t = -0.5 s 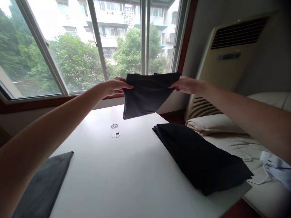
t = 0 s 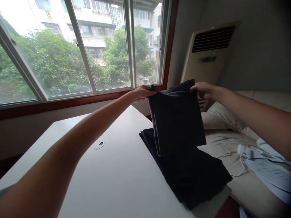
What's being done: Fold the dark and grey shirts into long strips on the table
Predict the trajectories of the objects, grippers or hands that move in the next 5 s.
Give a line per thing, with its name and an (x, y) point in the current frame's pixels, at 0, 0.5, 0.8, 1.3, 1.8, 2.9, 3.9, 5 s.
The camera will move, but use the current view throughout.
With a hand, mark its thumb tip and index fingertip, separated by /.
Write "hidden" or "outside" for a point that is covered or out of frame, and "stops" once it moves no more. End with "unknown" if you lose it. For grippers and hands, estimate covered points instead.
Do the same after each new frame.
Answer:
dark navy shirt with white stripe: (176, 120) (194, 119) (147, 127) stops
grey printed T-shirt: outside outside outside outside outside outside hidden (87, 170)
left hand: (158, 93)/(153, 94) (178, 124)/(178, 121) outside outside outside outside outside (83, 150)/(80, 146)
right hand: (190, 89)/(187, 90) (215, 114)/(208, 115) (230, 135)/(217, 138) (131, 151)/(129, 149) (35, 178)/(40, 174) (126, 147)/(126, 147) (125, 198)/(123, 194) unknown

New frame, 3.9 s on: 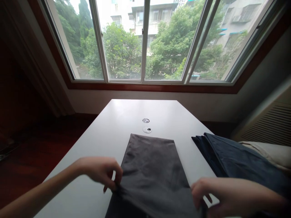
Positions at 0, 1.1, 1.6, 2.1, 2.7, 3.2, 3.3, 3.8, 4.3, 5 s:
grey printed T-shirt: (151, 173) (151, 151) (152, 135) (152, 134) (150, 137) (143, 140) (143, 140) (144, 141) (148, 144) (143, 160)
left hand: (113, 187)/(115, 186) (135, 129)/(133, 124) (140, 115)/(138, 114) (141, 111)/(140, 111) (150, 117)/(148, 112) (127, 114)/(125, 113) (125, 115)/(124, 113) (128, 119)/(127, 115) (127, 121)/(125, 118) (95, 176)/(98, 168)

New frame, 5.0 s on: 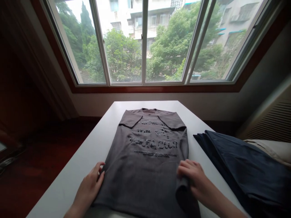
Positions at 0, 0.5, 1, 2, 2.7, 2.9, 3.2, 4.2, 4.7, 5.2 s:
grey printed T-shirt: (146, 157) (153, 158) (153, 154) (152, 146) (153, 146) (154, 146) (153, 146) (149, 151) stops
left hand: (103, 171)/(105, 165) (91, 176)/(93, 173) (100, 163)/(98, 165) (121, 115)/(120, 111) (135, 124)/(134, 122) stops

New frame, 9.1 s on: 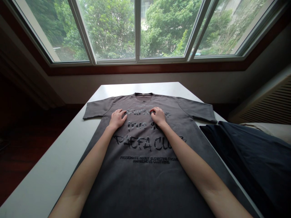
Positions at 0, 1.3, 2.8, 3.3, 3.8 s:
grey printed T-shirt: (143, 147) (144, 147) (150, 145) (148, 146) (148, 145)
left hand: (127, 115)/(127, 112) (125, 117)/(125, 116) (103, 117)/(106, 109) stops
right hand: (154, 113)/(150, 112) (153, 113)/(150, 113) (192, 106)/(193, 105) unknown

